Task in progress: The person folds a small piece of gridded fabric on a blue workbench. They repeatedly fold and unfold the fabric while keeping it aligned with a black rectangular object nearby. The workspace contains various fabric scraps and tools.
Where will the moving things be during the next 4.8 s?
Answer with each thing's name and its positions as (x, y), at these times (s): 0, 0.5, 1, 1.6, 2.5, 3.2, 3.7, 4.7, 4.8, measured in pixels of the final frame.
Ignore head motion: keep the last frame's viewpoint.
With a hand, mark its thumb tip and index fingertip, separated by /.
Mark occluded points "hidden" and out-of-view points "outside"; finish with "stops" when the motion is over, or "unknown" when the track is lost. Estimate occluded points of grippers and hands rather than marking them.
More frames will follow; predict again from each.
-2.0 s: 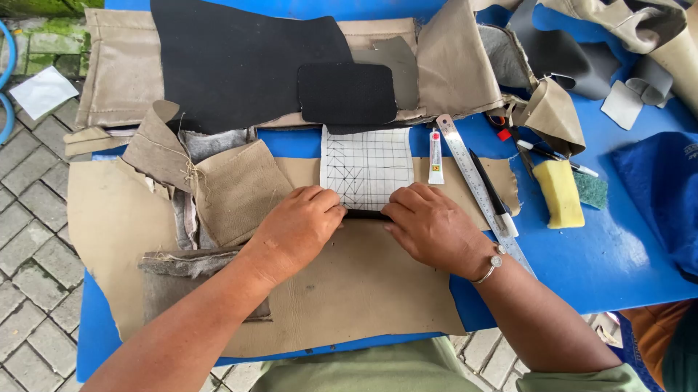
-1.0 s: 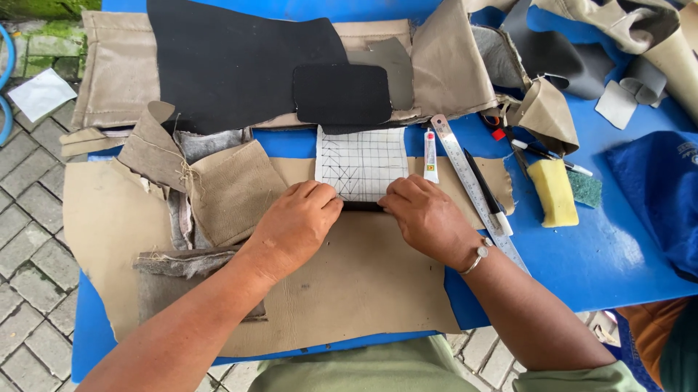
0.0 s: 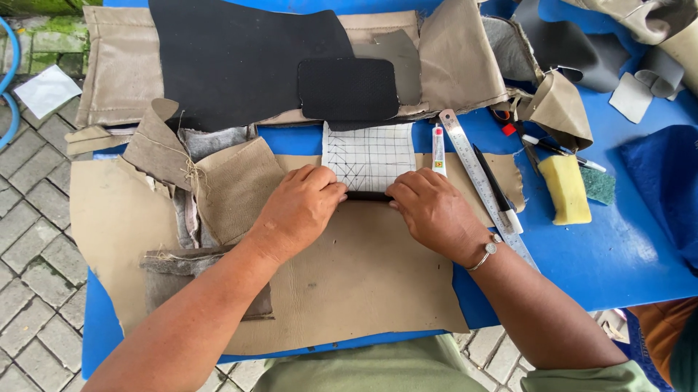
white gridded fabric with black backing: (369, 162) (370, 167) (370, 165) (368, 163) (370, 172) (369, 181) (369, 178) stops
left hand: (340, 197)/(338, 192) (343, 207)/(343, 205) (339, 211)/(344, 204) (345, 202)/(342, 197) (347, 214)/(343, 203) (340, 216)/(343, 212) (337, 213)/(339, 212) (344, 209)/(348, 202) (345, 206)/(347, 198)
right hand: (389, 201)/(393, 194) (394, 206)/(395, 207) (398, 199)/(397, 202) (386, 208)/(391, 195) (394, 203)/(397, 205) (391, 215)/(391, 208) (395, 206)/(394, 210) (389, 207)/(390, 200) (391, 204)/(391, 200)

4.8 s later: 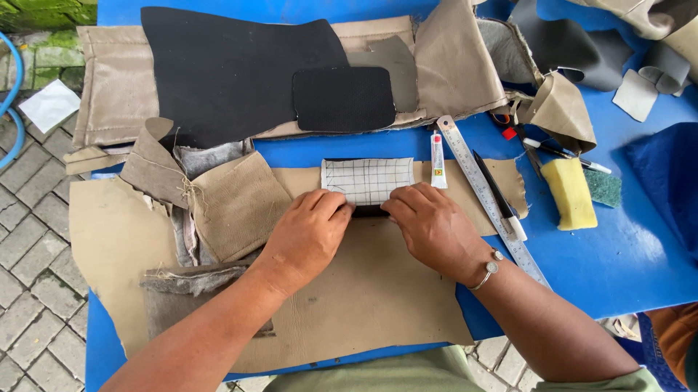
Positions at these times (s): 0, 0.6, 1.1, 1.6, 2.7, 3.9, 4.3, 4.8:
white gridded fabric with black backing: (368, 186) (367, 183) (368, 181) (368, 180) (368, 171) (353, 173) (352, 179) (354, 186)
left hand: (342, 217)/(345, 210) (346, 218)/(351, 209) (346, 214)/(352, 205) (365, 243)/(359, 210) (368, 221)/(356, 173) (331, 201)/(343, 191) (326, 208)/(337, 200) (327, 205)/(335, 203)
right hand: (390, 215)/(389, 210) (390, 207)/(388, 203) (392, 213)/(383, 209) (387, 209)/(383, 204) (385, 206)/(376, 173) (378, 193)/(365, 189) (380, 198)/(366, 193) (381, 200)/(366, 197)

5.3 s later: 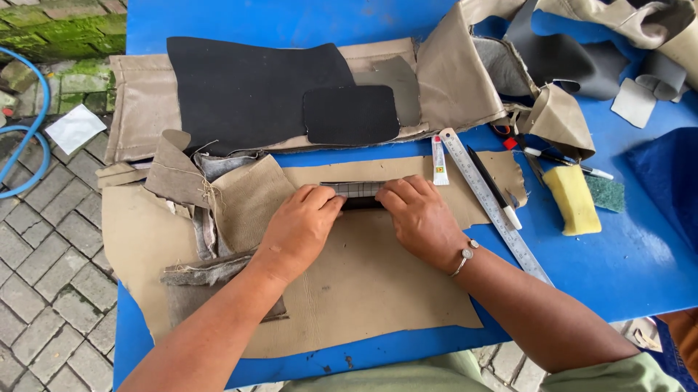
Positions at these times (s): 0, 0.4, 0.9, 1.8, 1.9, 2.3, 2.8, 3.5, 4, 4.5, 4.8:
white gridded fabric with black backing: (360, 195) (357, 191) (357, 188) (354, 197) (353, 199) (360, 208) (353, 219) (359, 195) (373, 213) (351, 197) (352, 199)
left hand: (338, 211)/(338, 204) (338, 202)/(336, 186) (336, 199)/(332, 190) (336, 202)/(336, 195) (341, 206)/(336, 200) (341, 208)/(343, 203) (334, 194)/(338, 189) (312, 217)/(307, 212) (326, 251)/(325, 257) (344, 269)/(346, 252) (347, 240)/(343, 242)
right hand: (385, 202)/(379, 197) (381, 200)/(378, 192) (381, 193)/(380, 186) (378, 198)/(371, 193) (375, 205)/(371, 199) (376, 206)/(374, 202) (369, 230)/(365, 208) (408, 196)/(400, 196) (438, 200)/(419, 186) (383, 258)/(385, 237) (381, 242)/(387, 243)

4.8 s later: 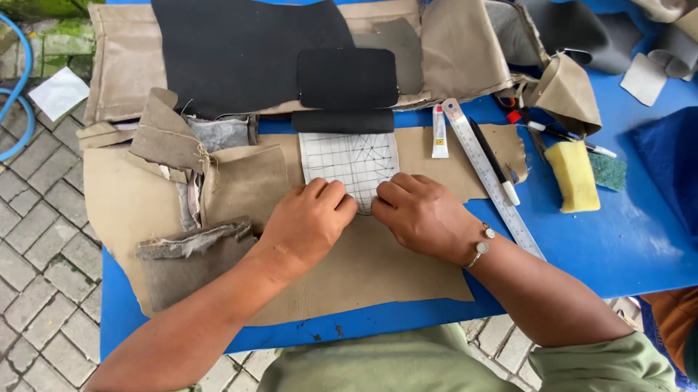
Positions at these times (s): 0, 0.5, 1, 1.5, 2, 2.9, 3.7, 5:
left hand: (342, 206)/(338, 209) (326, 232)/(323, 238) (326, 229)/(328, 232) (324, 230)/(337, 230) (335, 239)/(338, 237) (334, 228)/(337, 222) (327, 224)/(329, 223) (333, 218)/(328, 214)
right hand: (378, 208)/(384, 211) (386, 221)/(390, 224) (386, 220)/(381, 215) (392, 221)/(375, 224) (390, 237)/(373, 228) (384, 221)/(384, 220) (384, 216)/(385, 212) (384, 213)/(390, 208)

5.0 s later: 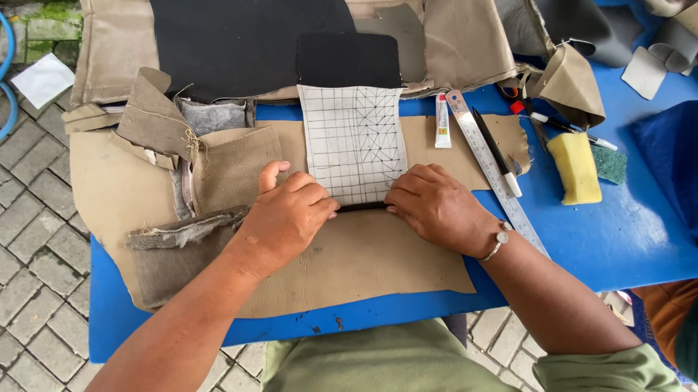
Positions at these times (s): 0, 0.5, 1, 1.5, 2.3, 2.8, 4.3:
left hand: (334, 211)/(328, 207) (333, 199)/(331, 195) (331, 201)/(329, 202) (333, 209)/(330, 207) (335, 209)/(336, 206) (335, 203)/(333, 199) (331, 194)/(329, 187)
right hand: (386, 206)/(392, 201) (389, 193)/(392, 191) (388, 198)/(392, 193) (392, 202)/(399, 204) (396, 205)/(399, 202) (399, 196)/(394, 196) (398, 185)/(396, 177)

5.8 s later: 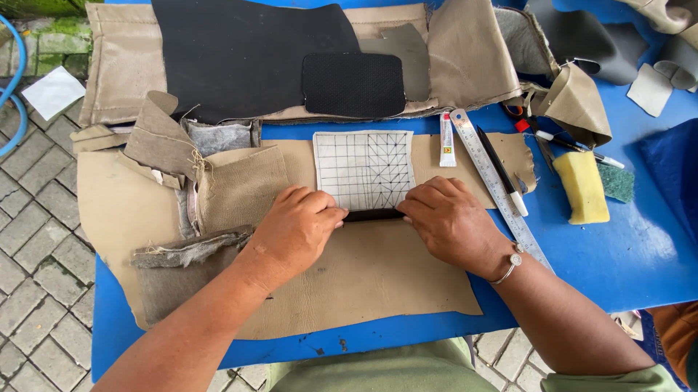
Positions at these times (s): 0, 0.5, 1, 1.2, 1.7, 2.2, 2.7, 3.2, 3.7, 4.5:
left hand: (339, 221)/(337, 219) (334, 216)/(335, 209) (336, 211)/(332, 202) (333, 213)/(332, 205) (334, 213)/(334, 204) (335, 215)/(333, 203) (335, 217)/(332, 210) (336, 214)/(340, 206) (339, 213)/(339, 204) (351, 230)/(358, 219)
right hand: (400, 215)/(404, 211) (403, 209)/(404, 205) (401, 207)/(405, 198) (401, 206)/(404, 196) (404, 208)/(406, 208) (405, 200)/(404, 199) (401, 215)/(392, 209) (409, 207)/(395, 202) (392, 213)/(383, 199) (394, 218)/(389, 201)

